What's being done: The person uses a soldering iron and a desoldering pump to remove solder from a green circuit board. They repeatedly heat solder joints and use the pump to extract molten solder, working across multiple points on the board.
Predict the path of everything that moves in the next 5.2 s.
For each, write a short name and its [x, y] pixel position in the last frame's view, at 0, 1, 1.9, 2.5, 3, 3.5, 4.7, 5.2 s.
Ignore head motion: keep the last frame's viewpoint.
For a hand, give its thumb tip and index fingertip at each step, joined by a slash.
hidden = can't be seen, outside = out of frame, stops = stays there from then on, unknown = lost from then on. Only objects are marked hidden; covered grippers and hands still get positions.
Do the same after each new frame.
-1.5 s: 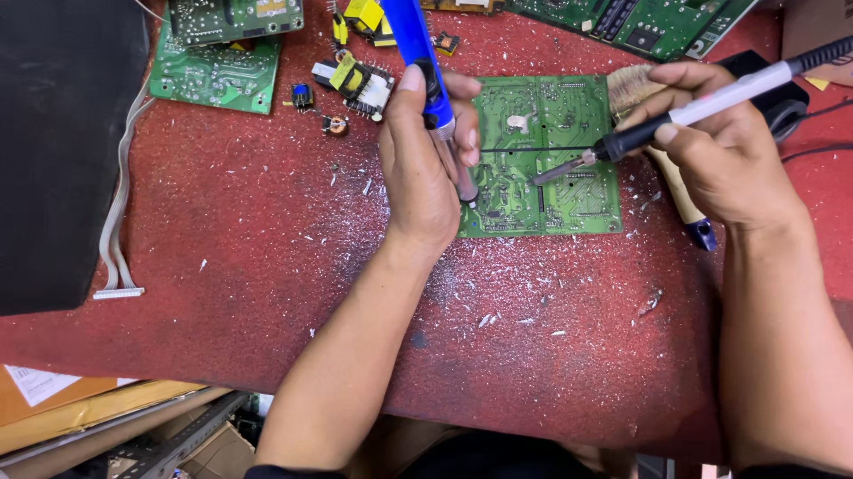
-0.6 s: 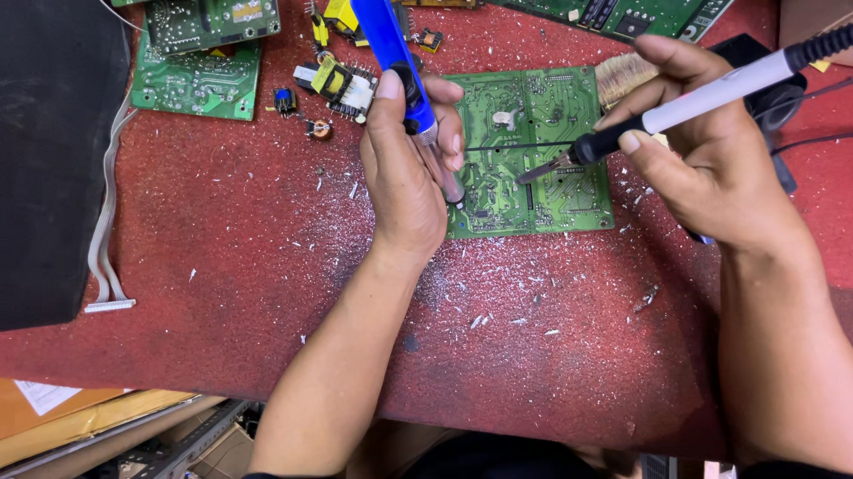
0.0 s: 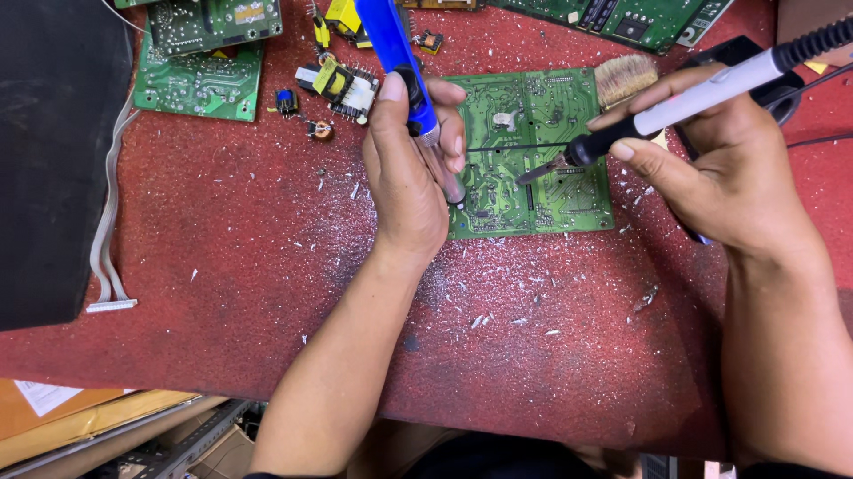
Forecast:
blue desoldering pump: [409, 88] [409, 88] [408, 88] [408, 87] [411, 90] [393, 94] [452, 102] [371, 133]
white and black soldering iron: [653, 118] [658, 100] [657, 100] [658, 100] [659, 100] [662, 106] [749, 84] [713, 173]
left hand: [390, 85]/[456, 101] [388, 87]/[457, 100] [389, 85]/[456, 100] [391, 84]/[457, 102] [392, 87]/[459, 103] [371, 97]/[440, 75] [482, 123]/[491, 88] [324, 104]/[409, 173]
right hand: [615, 149]/[642, 106] [632, 123]/[654, 89] [632, 124]/[654, 87] [631, 124]/[654, 88] [631, 124]/[653, 88] [629, 133]/[656, 92] [721, 97]/[756, 62] [686, 176]/[719, 161]

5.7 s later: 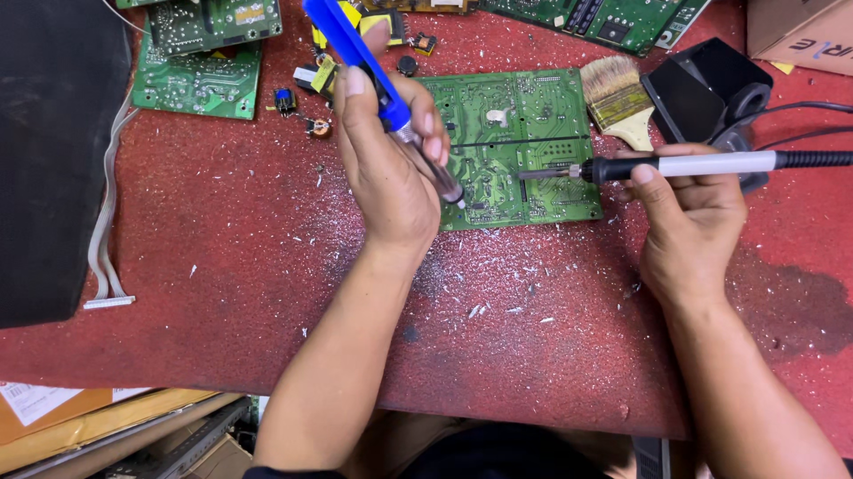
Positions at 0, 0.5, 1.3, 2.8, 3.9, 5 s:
blue desoldering pump: [384, 98] [395, 99] [415, 82] [387, 89] stops
white and black soldering iron: [661, 166] [658, 166] [649, 116] [635, 101] stops
left hand: [353, 80]/[384, 30] [364, 84]/[439, 76] [437, 95]/[460, 69] [355, 70]/[430, 84] stops
right hand: [639, 169]/[669, 155] [635, 167]/[665, 153] [620, 132]/[643, 96] [598, 121]/[626, 81] [610, 114]/[620, 79] [610, 115]/[616, 81]

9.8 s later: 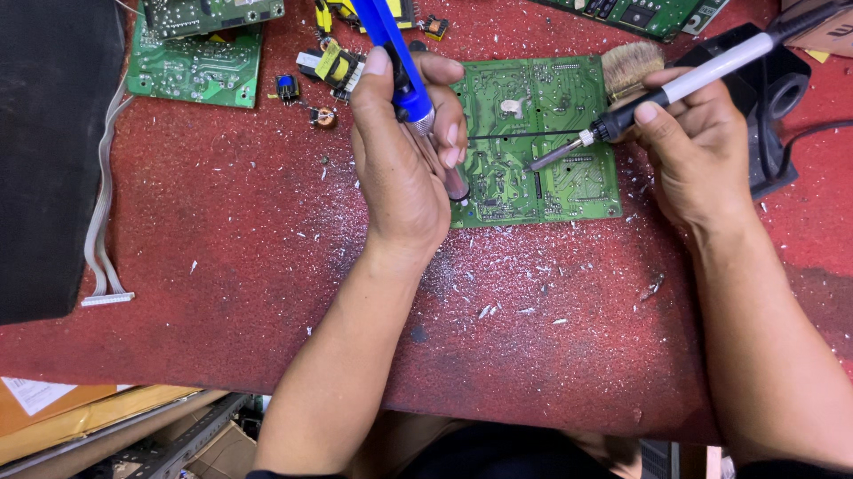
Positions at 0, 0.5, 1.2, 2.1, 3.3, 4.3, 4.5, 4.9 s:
blue desoldering pump: [404, 79] [408, 79] [407, 80] [423, 77] [427, 81] [435, 88] [455, 91] [426, 105]
white and black soldering iron: [665, 93] [679, 122] [671, 168] [654, 198] [656, 205] [683, 167] [716, 159] [721, 153]
left hand: [372, 61]/[455, 76] [376, 61]/[458, 80] [379, 62]/[461, 76] [435, 82]/[452, 45] [449, 79]/[453, 56] [458, 91]/[457, 51] [477, 97]/[482, 59] [377, 84]/[485, 106]
right hand: [639, 107]/[653, 79] [637, 133]/[671, 109] [625, 161]/[660, 149] [609, 182]/[640, 182] [603, 192]/[653, 188] [634, 162]/[668, 147] [668, 149]/[703, 139] [686, 140]/[704, 132]

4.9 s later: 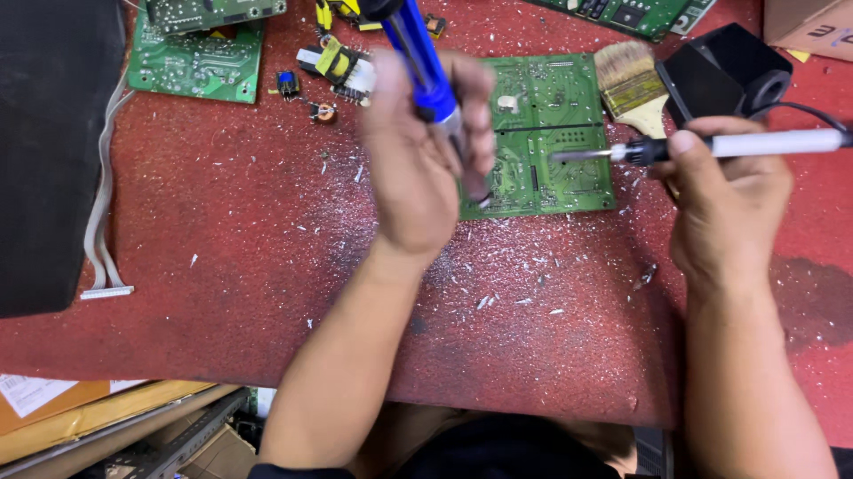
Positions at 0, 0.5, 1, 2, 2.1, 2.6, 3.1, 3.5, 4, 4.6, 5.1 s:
blue desoldering pump: [432, 90] [466, 102] [408, 88] [402, 65] [404, 66] [420, 58] [408, 53] [434, 44] [442, 86] [390, 78] [385, 70]
white and black soldering iron: [710, 146] [696, 153] [683, 154] [676, 157] [675, 160] [669, 168] [668, 169] [669, 168] [661, 180] stops
left hand: [386, 69]/[488, 93] [449, 66]/[495, 49] [379, 63]/[397, 3] [418, 69]/[413, 31] [425, 72]/[417, 30] [435, 60]/[429, 18] [401, 59]/[419, 16] [460, 60]/[438, 5] [443, 114]/[459, 126] [355, 48]/[394, 13] [346, 49]/[404, 16]
right hand: [678, 134]/[694, 127] [662, 136]/[683, 131] [652, 142]/[673, 131] [637, 148]/[658, 137] [636, 149]/[654, 139] [623, 161]/[652, 141] [622, 166]/[652, 142] [624, 163]/[655, 140] [615, 181]/[646, 148] stops

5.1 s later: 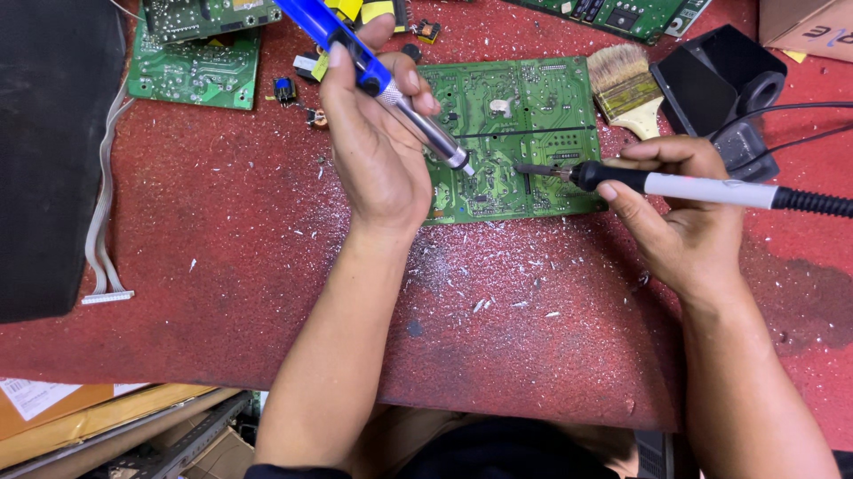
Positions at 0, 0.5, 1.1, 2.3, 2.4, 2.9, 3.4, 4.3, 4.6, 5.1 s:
blue desoldering pump: [373, 77] [412, 75] [435, 82] [415, 98] [413, 96] [393, 74] [418, 70] [383, 92] [404, 84] [417, 86]
white and black soldering iron: [649, 184] [652, 184] [676, 167] [690, 155] [691, 155] [669, 158] [679, 156] [671, 157] stops
left hand: [333, 57]/[391, 24] [427, 76]/[430, 38] [454, 90]/[453, 49] [392, 59]/[408, 13] [385, 62]/[410, 11] [409, 74]/[401, 31] [438, 76]/[464, 53] [335, 61]/[418, 74] [371, 70]/[446, 71] [387, 68]/[455, 73]
right hand: [605, 185]/[637, 152] [609, 189]/[631, 167] [635, 165]/[660, 148] [660, 143]/[669, 142] [660, 142]/[669, 141] [642, 146]/[652, 145] [654, 140]/[663, 141] [644, 144]/[653, 145] stops

